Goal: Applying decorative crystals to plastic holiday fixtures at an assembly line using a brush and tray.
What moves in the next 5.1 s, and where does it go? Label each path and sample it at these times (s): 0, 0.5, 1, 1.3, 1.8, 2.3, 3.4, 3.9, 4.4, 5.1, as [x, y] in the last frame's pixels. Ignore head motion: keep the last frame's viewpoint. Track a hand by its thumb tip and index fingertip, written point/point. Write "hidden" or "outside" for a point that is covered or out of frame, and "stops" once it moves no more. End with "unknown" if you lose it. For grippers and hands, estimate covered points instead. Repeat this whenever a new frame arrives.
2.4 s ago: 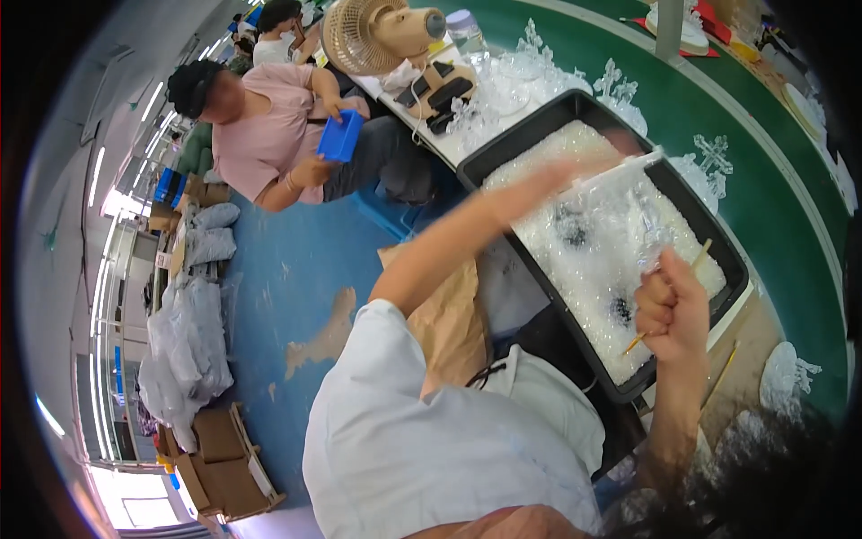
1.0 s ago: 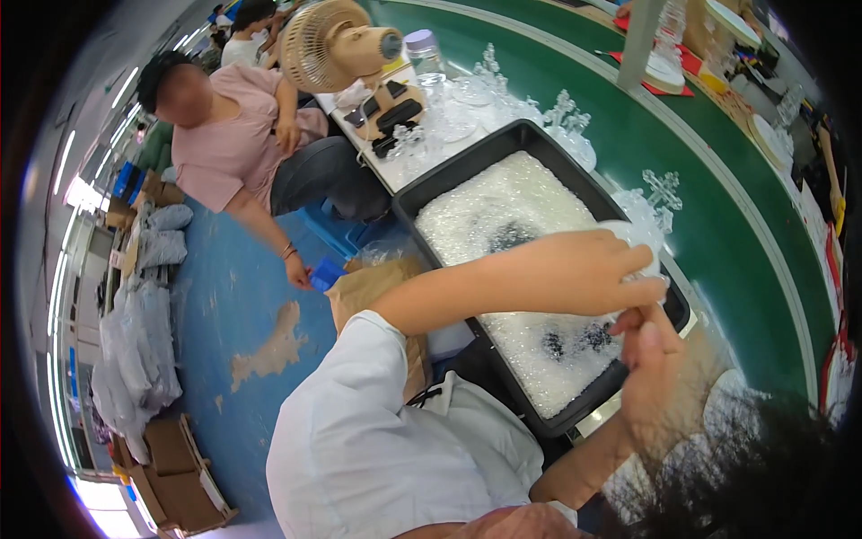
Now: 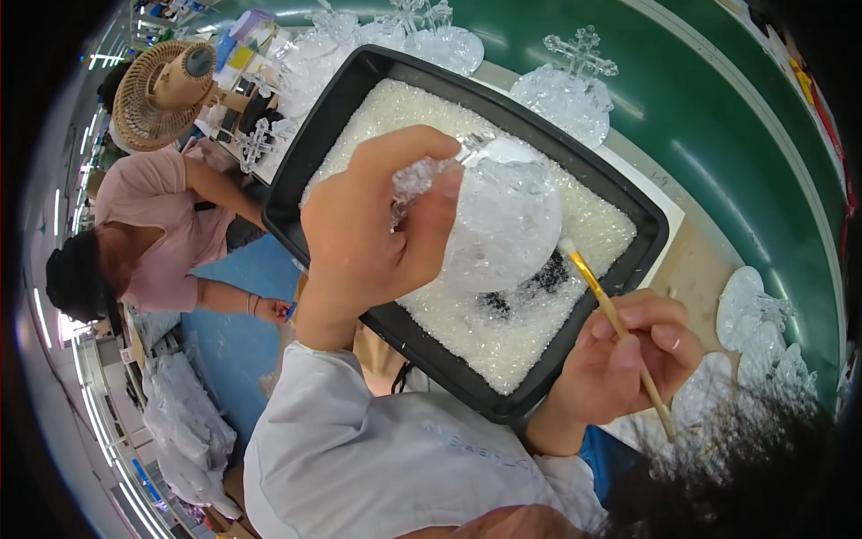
wooden paintbrush with gold ferrule: [618, 330] [569, 336] [585, 343] [580, 338] [574, 334] [565, 330] [575, 343] [569, 350] [562, 360] [567, 360]
clear plastic cross ornament with oval base: [482, 209] [487, 224] [495, 230] [490, 231] [491, 235] [490, 236] [482, 248] [482, 233] stops
left hand: [452, 165]/[442, 145] [470, 220]/[479, 190] [465, 228]/[482, 197] [462, 226]/[469, 199] [460, 221]/[460, 199] [470, 220]/[466, 194] [476, 210]/[459, 168] [479, 215]/[460, 171] [469, 218]/[466, 193] [465, 217]/[455, 190]
right hand: [648, 357]/[657, 325] [553, 320]/[577, 322] [551, 331]/[570, 332] [553, 328]/[571, 326] [555, 323]/[565, 323] [549, 310]/[555, 309] [544, 339]/[559, 338] [552, 336]/[563, 334] [545, 332]/[553, 338] [546, 347]/[556, 353]

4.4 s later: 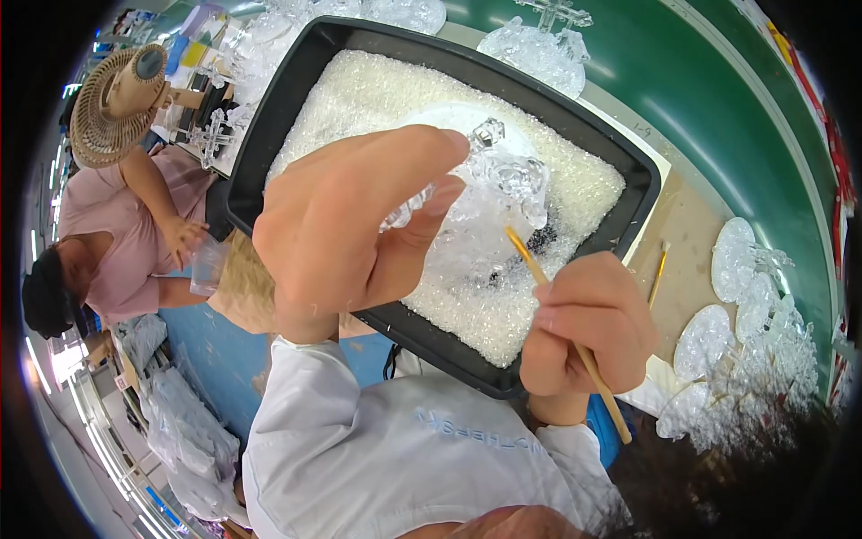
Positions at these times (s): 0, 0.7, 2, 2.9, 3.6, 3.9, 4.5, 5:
wooden paintbrush with gold ferrule: [568, 326] [574, 326] [617, 353] [607, 334] [605, 356] [610, 358] [639, 337] [626, 333]
clear plastic cross ornament with oval base: [471, 193] [472, 196] [488, 216] [475, 220] [482, 251] [485, 262] [480, 163] [496, 163]
left hand: [450, 177]/[447, 143] [446, 176]/[433, 142] [441, 191]/[434, 167] [356, 202]/[293, 156] [360, 355]/[312, 353] [373, 362]/[317, 371] [429, 93]/[433, 51] [503, 124]/[516, 83]
right hand: [547, 297]/[557, 302] [549, 313]/[561, 319] [599, 367]/[608, 365] [580, 313]/[593, 316] [584, 345]/[595, 350] [584, 352]/[596, 353] [642, 341]/[658, 338] [617, 321]/[632, 319]

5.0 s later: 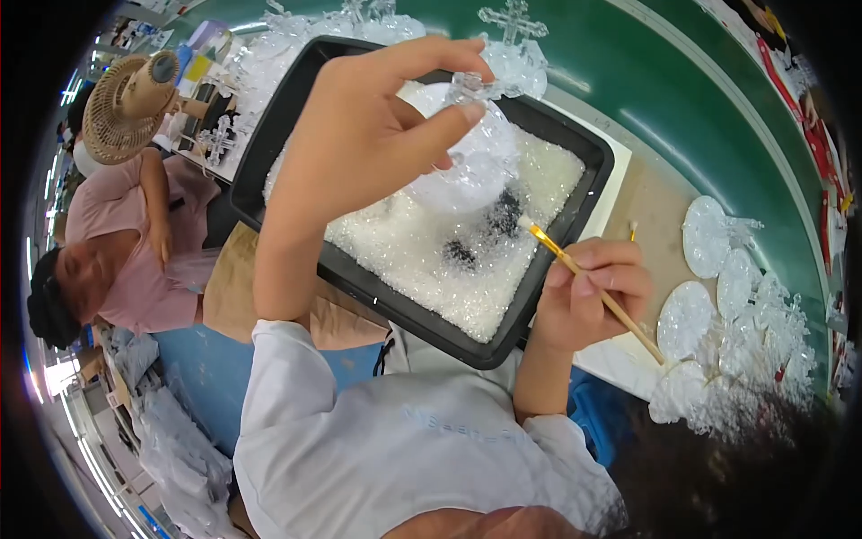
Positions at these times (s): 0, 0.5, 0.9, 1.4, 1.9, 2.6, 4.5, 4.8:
wooden paintbrush with gold ferrule: [593, 287] [580, 278] [585, 282] [601, 304] [587, 321] [553, 341] [556, 326] [558, 296]
clear plastic cross ornament with oval base: [465, 146] [467, 152] [492, 174] [507, 177] [489, 208] [503, 196] [518, 206] [509, 187]
left hand: [468, 114]/[478, 83] [455, 115]/[482, 86] [477, 129]/[485, 105] [483, 153]/[458, 120] [437, 171]/[428, 110] [457, 336]/[491, 241] [457, 342]/[493, 270] [446, 315]/[488, 230]
right hand: [582, 275]/[598, 276] [565, 258]/[579, 259] [568, 264]/[584, 264] [607, 305]/[621, 304] [587, 337]/[593, 318] [519, 349]/[537, 332] [517, 335]/[552, 334] [539, 315]/[574, 315]

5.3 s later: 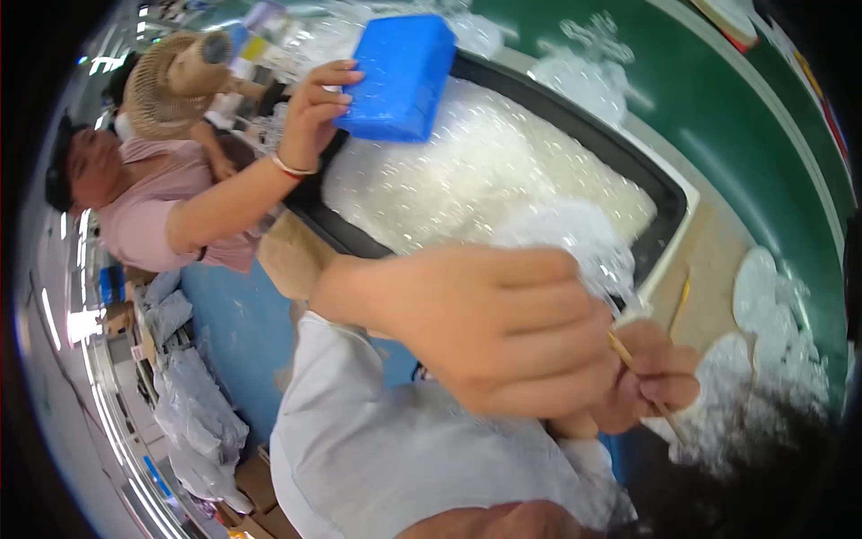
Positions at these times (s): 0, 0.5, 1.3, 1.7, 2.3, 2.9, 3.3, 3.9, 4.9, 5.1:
wooden paintbrush with gold ferrule: [640, 380] [592, 359] [565, 362] [562, 364] [609, 370] [591, 350] [580, 341] [576, 348] [602, 367] [619, 376]
clear plastic cross ornament with oval base: [566, 249] [546, 249] [524, 252] [525, 246] [526, 248] [511, 227] [511, 229] [517, 229] [546, 226] [728, 235]
left hand: [566, 360]/[590, 351] [529, 366]/[575, 292] [497, 379]/[570, 313] [543, 332]/[556, 314] [535, 355]/[536, 246] [534, 183]/[494, 127] [540, 201]/[502, 137] [540, 209]/[493, 147] [503, 192]/[471, 161] [537, 6]/outside
right hand: [623, 389]/[635, 391] [562, 349]/[590, 360] [542, 349]/[563, 351] [537, 354]/[558, 344] [558, 398]/[601, 392] [555, 374]/[585, 359] [543, 360]/[575, 349] [535, 376]/[568, 351] [566, 366]/[593, 357] [588, 386]/[610, 381]

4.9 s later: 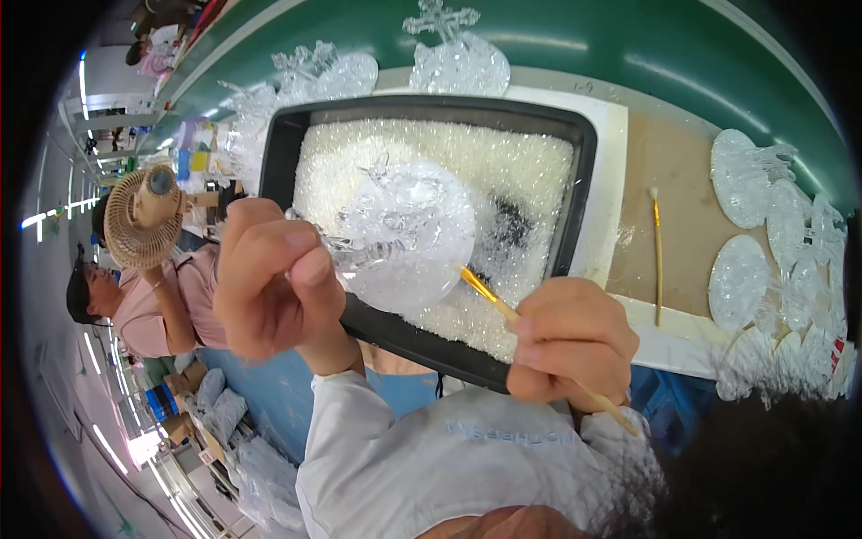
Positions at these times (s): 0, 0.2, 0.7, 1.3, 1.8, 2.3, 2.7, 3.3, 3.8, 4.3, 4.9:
wooden paintbrush with gold ferrule: [545, 346] [571, 351] [572, 342] [564, 328] [589, 329] [551, 306] [536, 319] [548, 330] [541, 335] [541, 336] [540, 316]
clear plastic cross ornament with oval base: [397, 236] [409, 182] [627, 17] [685, 43] stops
clear plastic cross ornament with oval base: [457, 59] [457, 59] [457, 59] [472, 58] [389, 114] [469, 210] [458, 237] [449, 228] [445, 224] [437, 218] [455, 228]
left hand: [318, 236]/[294, 222] [253, 80]/[255, 76] outside [446, 20]/[452, 4] [341, 43]/[331, 19] [434, 199]/[438, 163] [429, 201]/[416, 161] [425, 203]/[415, 165] [421, 202]/[410, 168] [425, 197]/[399, 155] [439, 206]/[419, 162]
right hand: [502, 357]/[528, 340] [536, 371]/[558, 360] [543, 334]/[553, 341] [540, 312]/[549, 329] [567, 345]/[579, 332] [519, 298]/[558, 299] [507, 308]/[542, 310] [506, 318]/[519, 312] [499, 310]/[523, 313] [500, 326]/[520, 329] [504, 283]/[511, 297]

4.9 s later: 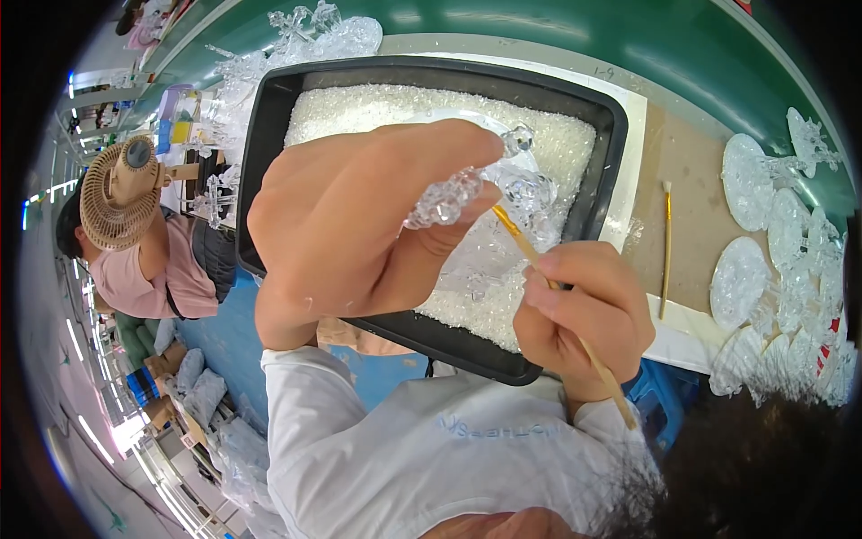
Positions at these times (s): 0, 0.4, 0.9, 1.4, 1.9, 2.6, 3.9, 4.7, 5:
wooden paintbrush with gold ferrule: [568, 310] [559, 304] [557, 307] [559, 303] [563, 307] [601, 323] [590, 351] [572, 348] [574, 339]
clear plastic cross ornament with oval base: [488, 209] [487, 216] [488, 219] [482, 215] [468, 214] [425, 217] [404, 230] [428, 180] [449, 159]
left hand: [479, 182]/[458, 126] [485, 188]/[460, 129] [480, 189]/[457, 132] [463, 164]/[449, 121] [452, 130]/[445, 95] [372, 147]/[381, 102] [333, 184]/[357, 142] [367, 67]/[391, 35] [429, 37]/[442, 59]
right hand: [527, 271]/[542, 289] [510, 285]/[531, 283] [509, 285]/[531, 280] [513, 280]/[533, 283] [519, 276]/[542, 280] [562, 356]/[598, 330] [555, 379]/[589, 364] [543, 370]/[573, 358] [546, 361]/[574, 354]

